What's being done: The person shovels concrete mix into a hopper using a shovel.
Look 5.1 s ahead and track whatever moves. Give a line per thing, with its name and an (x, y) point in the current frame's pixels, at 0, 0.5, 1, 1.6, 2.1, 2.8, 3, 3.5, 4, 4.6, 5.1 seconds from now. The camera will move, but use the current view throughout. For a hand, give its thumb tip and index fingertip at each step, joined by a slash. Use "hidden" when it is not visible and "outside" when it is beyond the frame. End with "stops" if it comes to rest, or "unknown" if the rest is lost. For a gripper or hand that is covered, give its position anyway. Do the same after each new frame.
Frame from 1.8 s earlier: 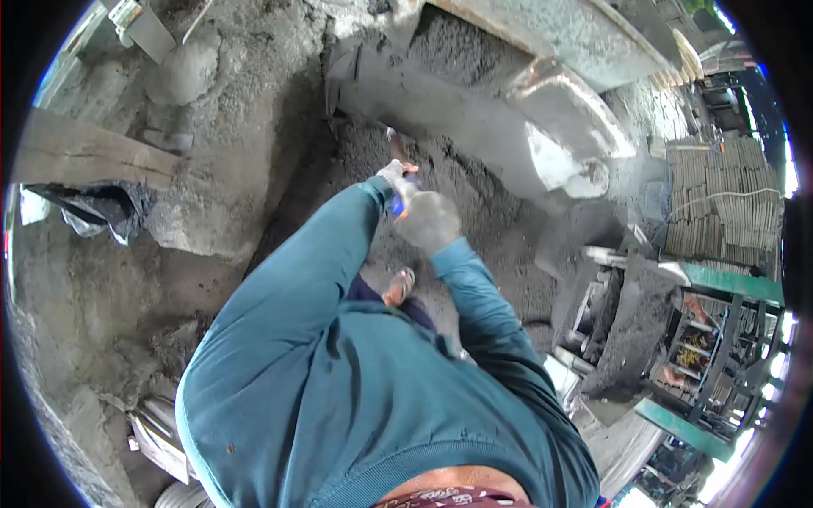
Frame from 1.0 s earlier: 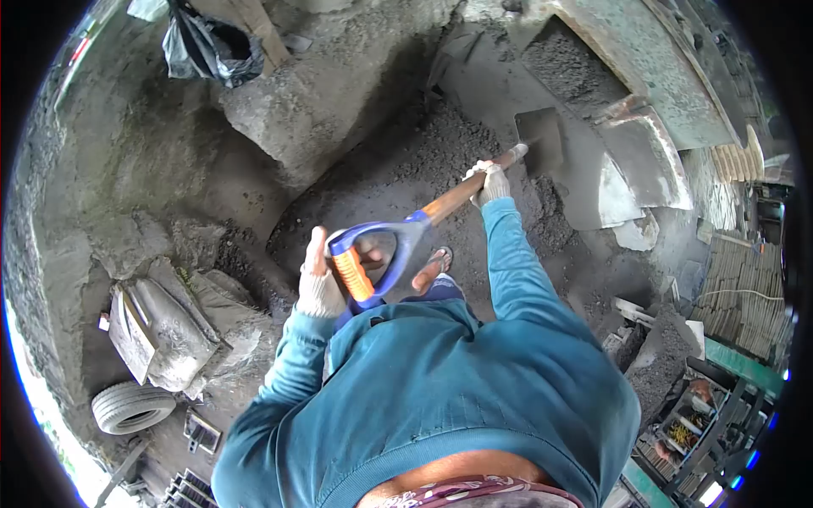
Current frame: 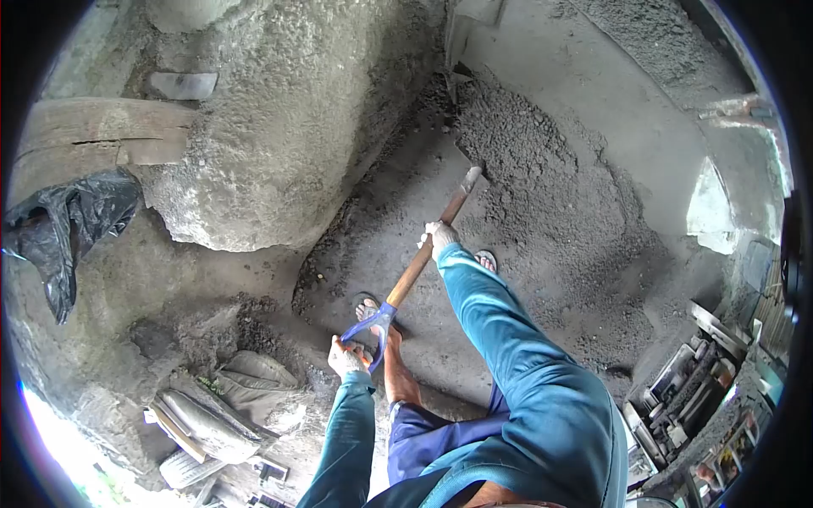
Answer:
shovel with wooden shaft and blue-orange handle: (432, 244) (563, 321) (694, 493) (406, 282) (459, 239) (560, 368) (412, 343) (477, 276) (584, 356) hidden (654, 469)
left hand: (332, 336)/(345, 346) (358, 361)/(375, 383) outside (312, 407)/(331, 413) (329, 356)/(345, 368) (369, 394)/(380, 393) (291, 428)/(306, 434) (365, 352)/(376, 363) (375, 389)/(387, 414) unknown
right hand: (425, 224)/(429, 224) (548, 307)/(553, 306) (728, 442)/(723, 441) (388, 282)/(388, 287) (440, 241)/(444, 242) (559, 345)/(558, 345) (392, 340)/(392, 344) (461, 267)/(464, 269) (559, 352)/(564, 351) unknown

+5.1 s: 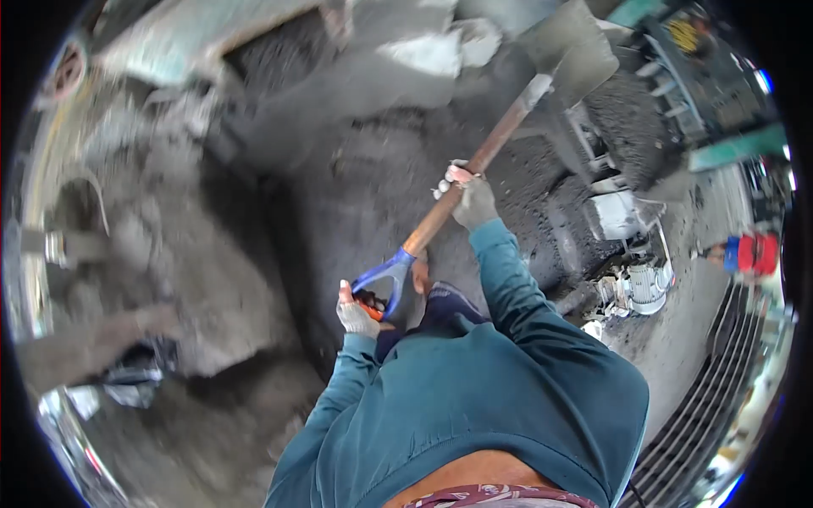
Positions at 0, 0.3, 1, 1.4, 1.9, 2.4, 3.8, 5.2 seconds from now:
shovel with wooden shaft and blue-orange handle: (473, 169) (379, 306) (400, 257) (445, 194) (640, 86) (556, 135) (344, 213) (528, 184)
left hand: (341, 286)/(363, 297) (333, 414)/(348, 419) (363, 344)/(372, 351) (338, 316)/(356, 324) (586, 169)/(571, 153) (401, 262)/(403, 245) (327, 202)/(332, 203) (522, 178)/(518, 178)
right hand: (455, 173)/(457, 168) (366, 323)/(369, 323) (390, 266)/(393, 265) (422, 204)/(426, 205) (620, 74)/(615, 72) (525, 146)/(524, 143) (516, 145)/(507, 131) (552, 283)/(550, 285)

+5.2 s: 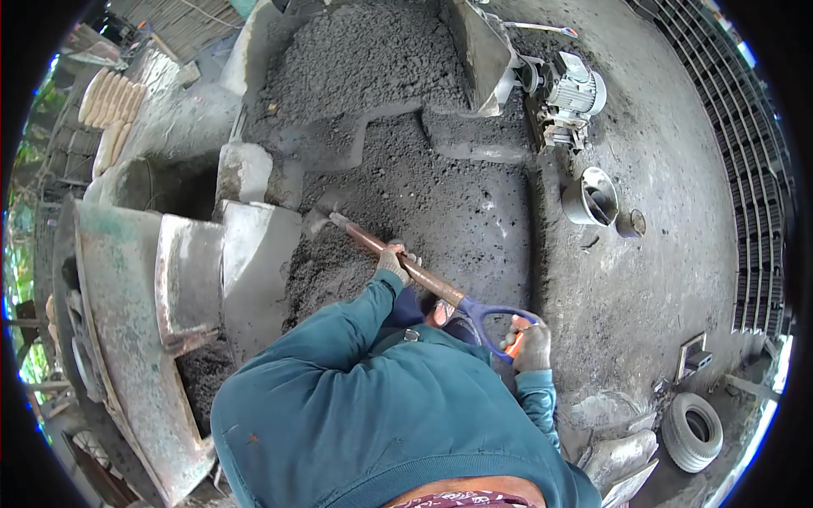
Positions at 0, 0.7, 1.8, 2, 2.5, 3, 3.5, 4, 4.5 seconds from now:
shovel with wooden shaft and blue-orange handle: (406, 264) (399, 154) (470, 369) (455, 312) (427, 188) (423, 229) (435, 341) (454, 292) (397, 294)
left hand: (398, 245)/(397, 247) (400, 146)/(408, 152) (479, 384)/(476, 385) (464, 323)/(460, 327) (373, 232)/(373, 238) (369, 273)/(371, 279) (442, 350)/(439, 350) (481, 326)/(478, 331) (383, 272)/(384, 285)
right hand: (517, 319)/(518, 319) (440, 165)/(443, 164) (492, 456)/(496, 455) (474, 392)/(478, 393) (430, 223)/(430, 224) (434, 299)/(433, 298) (460, 433)/(459, 434) (500, 437)/(502, 435) (491, 408)/(492, 403)

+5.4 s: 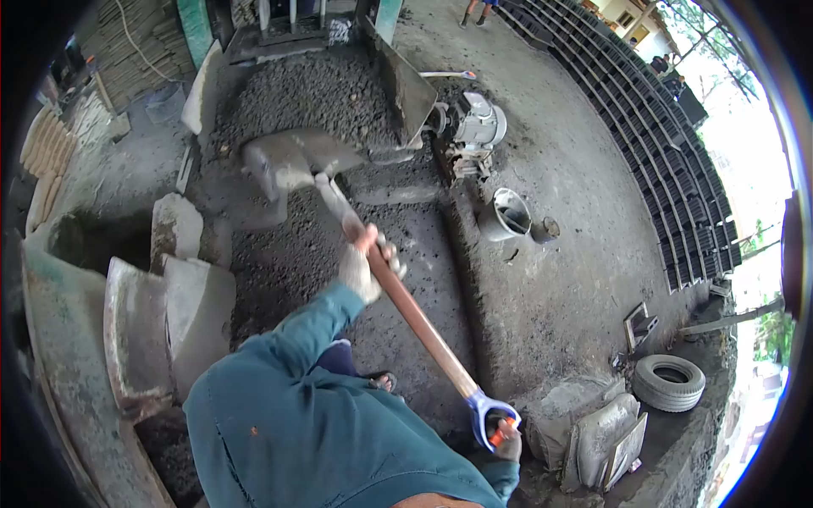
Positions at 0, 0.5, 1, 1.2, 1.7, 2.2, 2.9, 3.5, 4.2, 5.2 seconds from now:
shovel with wooden shaft and blue-orange handle: (385, 277) (341, 198) (323, 123) (367, 165) (444, 293) (369, 144) (509, 213) (328, 55) (392, 280) (315, 495)
left hand: (375, 226)/(378, 243) (339, 155)/(335, 159) (316, 74)/(312, 83) (361, 117)/(354, 126) (462, 263)/(454, 266) (363, 101)/(359, 106) (430, 155)/(472, 178) (278, 68)/(309, 68) (371, 257)/(369, 260) (274, 455)/(281, 448)
right hand: (500, 424)/(498, 419) (469, 371)/(472, 367) (418, 261)/(416, 252) (500, 338)/(501, 331) (540, 439)/(537, 434) (447, 287)/(445, 284) (751, 361)/(749, 350) outside (536, 297)/(533, 294) (383, 486)/outside

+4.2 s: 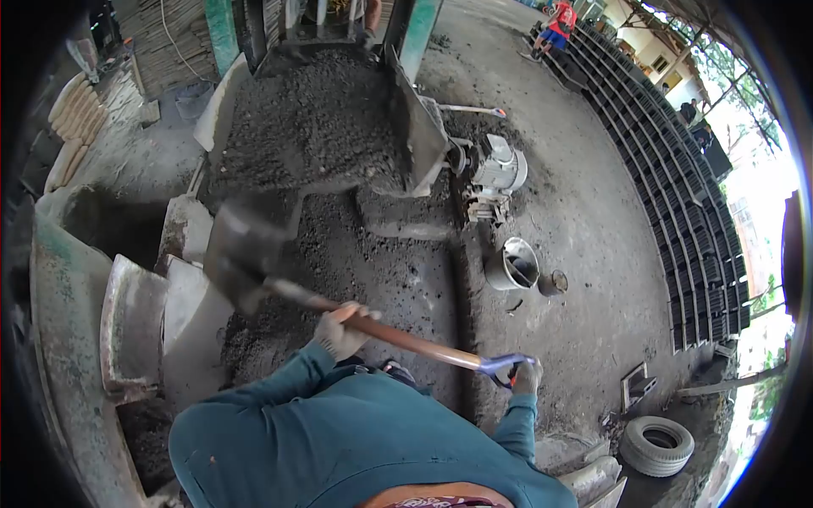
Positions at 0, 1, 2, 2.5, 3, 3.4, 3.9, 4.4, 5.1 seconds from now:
shovel with wooden shaft and blue-orange handle: (375, 329) outside (198, 420) (293, 414) (306, 490) (348, 497) (352, 449) (325, 455) (332, 448)
left hand: (353, 308)/(351, 311) (233, 469)/(241, 464) (189, 385)/(196, 375) (326, 387)/(327, 391) outside/(342, 505) outside (442, 478)/(440, 472) (417, 500)/(423, 495) outside/(416, 503)
right hand: (522, 362)/(520, 358) outside (212, 425)/(190, 431) (354, 447)/(341, 446) (272, 472)/(279, 466) (326, 475)/(327, 475) (362, 448)/(364, 446) (328, 461)/(328, 457) (326, 448)/(328, 446)

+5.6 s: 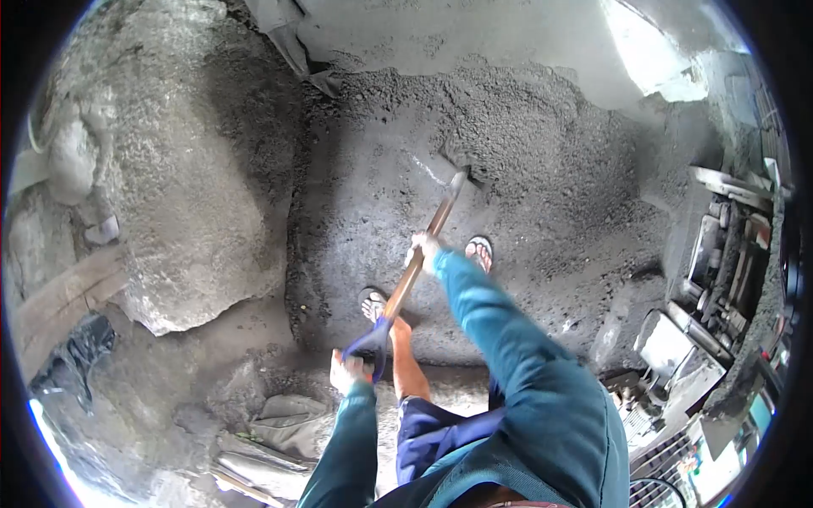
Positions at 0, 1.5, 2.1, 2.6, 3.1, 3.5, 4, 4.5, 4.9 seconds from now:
shovel with wooden shaft and blue-orange handle: (426, 248) (417, 325) (513, 304) hidden hidden (658, 468) (639, 279) (642, 367) (624, 347)
left hand: (332, 363)/(340, 364) (317, 421)/(335, 430) (381, 398)/(397, 413) outside unknown
right hand: (406, 250)/(407, 253) (405, 319)/(404, 323) (499, 304)/(510, 297) unknown

